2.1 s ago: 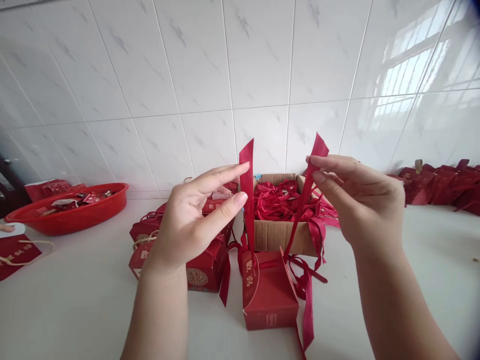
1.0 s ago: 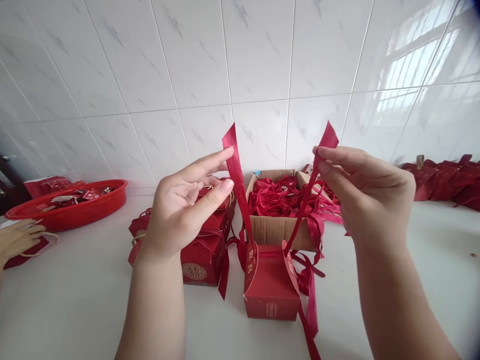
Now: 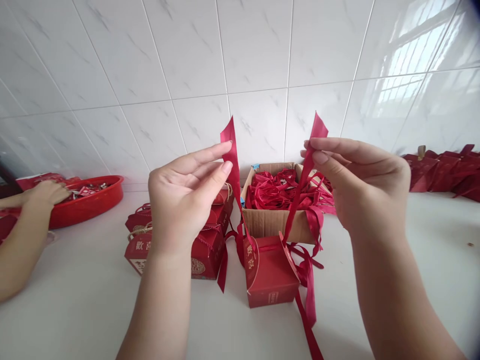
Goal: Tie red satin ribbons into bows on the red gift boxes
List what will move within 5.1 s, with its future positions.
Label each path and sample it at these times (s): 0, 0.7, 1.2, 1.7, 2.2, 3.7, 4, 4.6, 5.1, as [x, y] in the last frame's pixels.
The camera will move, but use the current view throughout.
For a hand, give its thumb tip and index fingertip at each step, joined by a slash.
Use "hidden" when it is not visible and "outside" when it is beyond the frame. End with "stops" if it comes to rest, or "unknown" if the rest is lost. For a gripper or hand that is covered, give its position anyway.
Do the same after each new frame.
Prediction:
red satin ribbon: [269, 246] [267, 246] [269, 212] [268, 200] [266, 202] [263, 205] [265, 206] [263, 209] [264, 242]
left hand: [235, 165]/[231, 147] [243, 166]/[226, 163] [271, 184]/[256, 162] [269, 184]/[262, 182] [263, 202]/[272, 198] [265, 214]/[266, 208] [268, 223]/[262, 204] [221, 227]/[212, 199] [187, 263]/[182, 257]
right hand: [317, 159]/[318, 142] [303, 163]/[299, 149] [278, 184]/[279, 170] [272, 191]/[264, 172] [281, 193]/[269, 195] [282, 200]/[266, 204] [285, 199]/[276, 204] [317, 207]/[318, 204] [344, 229]/[345, 230]

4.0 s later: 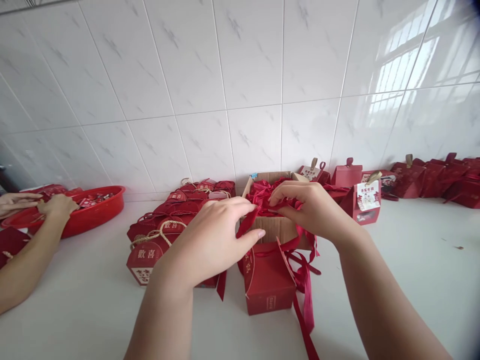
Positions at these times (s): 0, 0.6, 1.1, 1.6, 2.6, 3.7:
red satin ribbon: [262, 212] [260, 214] [261, 246] [265, 254] [265, 255] [268, 256]
left hand: [264, 227]/[259, 210] [222, 231]/[213, 206] [189, 267]/[183, 262] [188, 293]/[185, 298] [241, 263]/[240, 254] [250, 268]/[243, 272]
right hand: [280, 205]/[272, 210] [307, 212]/[309, 209] [335, 233]/[337, 235] [338, 244]/[349, 250] [297, 255]/[291, 268] [295, 256]/[309, 276]

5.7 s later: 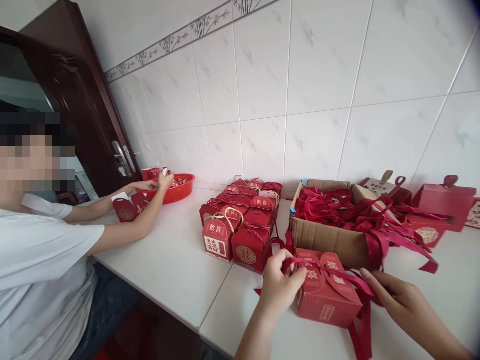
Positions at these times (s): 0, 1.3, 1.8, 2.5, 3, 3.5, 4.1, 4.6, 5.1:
small red gift box: [327, 292] [333, 284] [338, 288] [338, 286] [339, 287] [339, 287] [335, 287] stops
red satin ribbon: [323, 267] [331, 258] [344, 259] [345, 254] [350, 255] [352, 259] [343, 257] [338, 258] [335, 255]
left hand: [306, 269]/[292, 274] [307, 268]/[300, 251] [324, 263]/[321, 250] [340, 241]/[338, 242] [343, 258]/[350, 249] [342, 258]/[347, 254] [335, 249]/[337, 248] [331, 249]/[332, 245] [334, 248]/[335, 248]
right hand: [361, 277]/[367, 290] [342, 240]/[354, 260] [359, 253]/[348, 251] [352, 260]/[335, 246] [362, 257]/[352, 258] [381, 263]/[370, 256] [351, 256]/[349, 267] [337, 259]/[326, 262] [339, 262]/[330, 256]

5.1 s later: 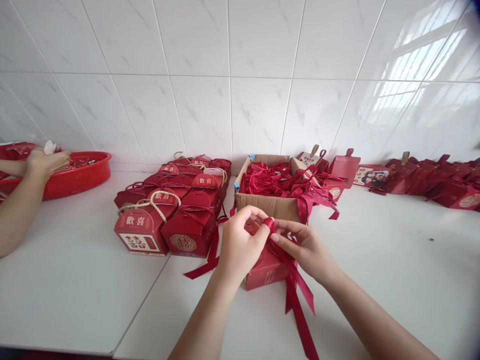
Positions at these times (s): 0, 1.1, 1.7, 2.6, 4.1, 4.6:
left hand: [268, 222]/[269, 222] [248, 228]/[237, 230] [253, 233]/[248, 247] [251, 232]/[247, 239] [242, 239]/[250, 247] [247, 242]/[259, 237]
right hand: [272, 235]/[265, 231] [271, 234]/[269, 243] stops

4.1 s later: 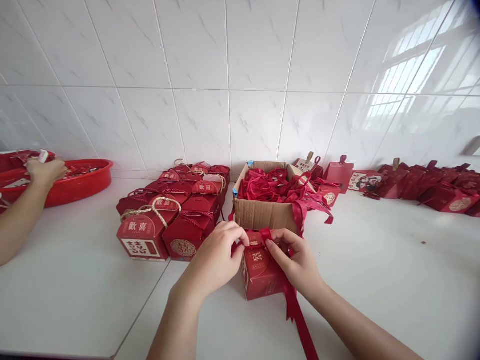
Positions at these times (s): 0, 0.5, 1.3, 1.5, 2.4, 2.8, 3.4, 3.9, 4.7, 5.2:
small red gift box: [263, 268] [264, 267] [264, 269] [263, 269] [270, 273] [261, 270] [265, 275] [263, 283] stops
red satin ribbon: [262, 239] [261, 237] [261, 239] [261, 240] [272, 247] [272, 243] [268, 243] [270, 247] [265, 248] [260, 249]
left hand: [241, 243]/[248, 250] [245, 245]/[257, 240] [248, 237]/[244, 219] [251, 244]/[245, 224] [277, 239]/[276, 231] [266, 233]/[262, 222] [268, 246]/[264, 243] [269, 251]/[267, 248] [265, 253]/[267, 244] [266, 252]/[259, 239]
right hand: [268, 241]/[267, 246] [269, 241]/[267, 245] [267, 242]/[266, 248] [267, 242]/[267, 249] [267, 252]/[269, 262] [267, 242]/[260, 250] [272, 234]/[287, 240] [278, 227]/[279, 243] [270, 262]/[263, 250] [265, 257]/[261, 247]

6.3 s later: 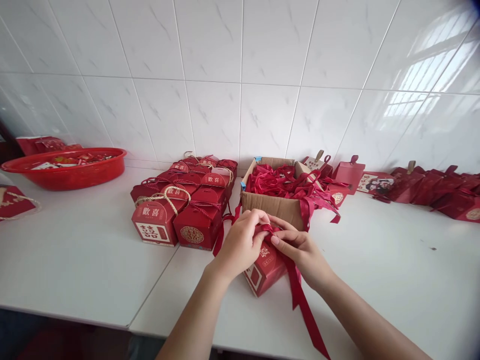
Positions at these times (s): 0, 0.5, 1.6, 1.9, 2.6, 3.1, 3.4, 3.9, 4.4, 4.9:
red satin ribbon: [269, 233] [271, 234] [259, 254] stops
left hand: [263, 231]/[269, 228] [266, 240]/[267, 241] [254, 247]/[268, 254] [252, 236]/[261, 240] [252, 250]/[252, 253] [245, 243]/[256, 245] [259, 248]/[260, 253] [265, 240]/[264, 258] [264, 242]/[257, 248] [262, 242]/[259, 252]
right hand: [273, 236]/[266, 244] [271, 236]/[266, 245] [282, 250]/[259, 261] [290, 252]/[253, 264] [283, 253]/[256, 266] [279, 256]/[254, 267] [279, 255]/[257, 271] [282, 253]/[260, 271] [281, 254]/[255, 268] [282, 252]/[256, 268]

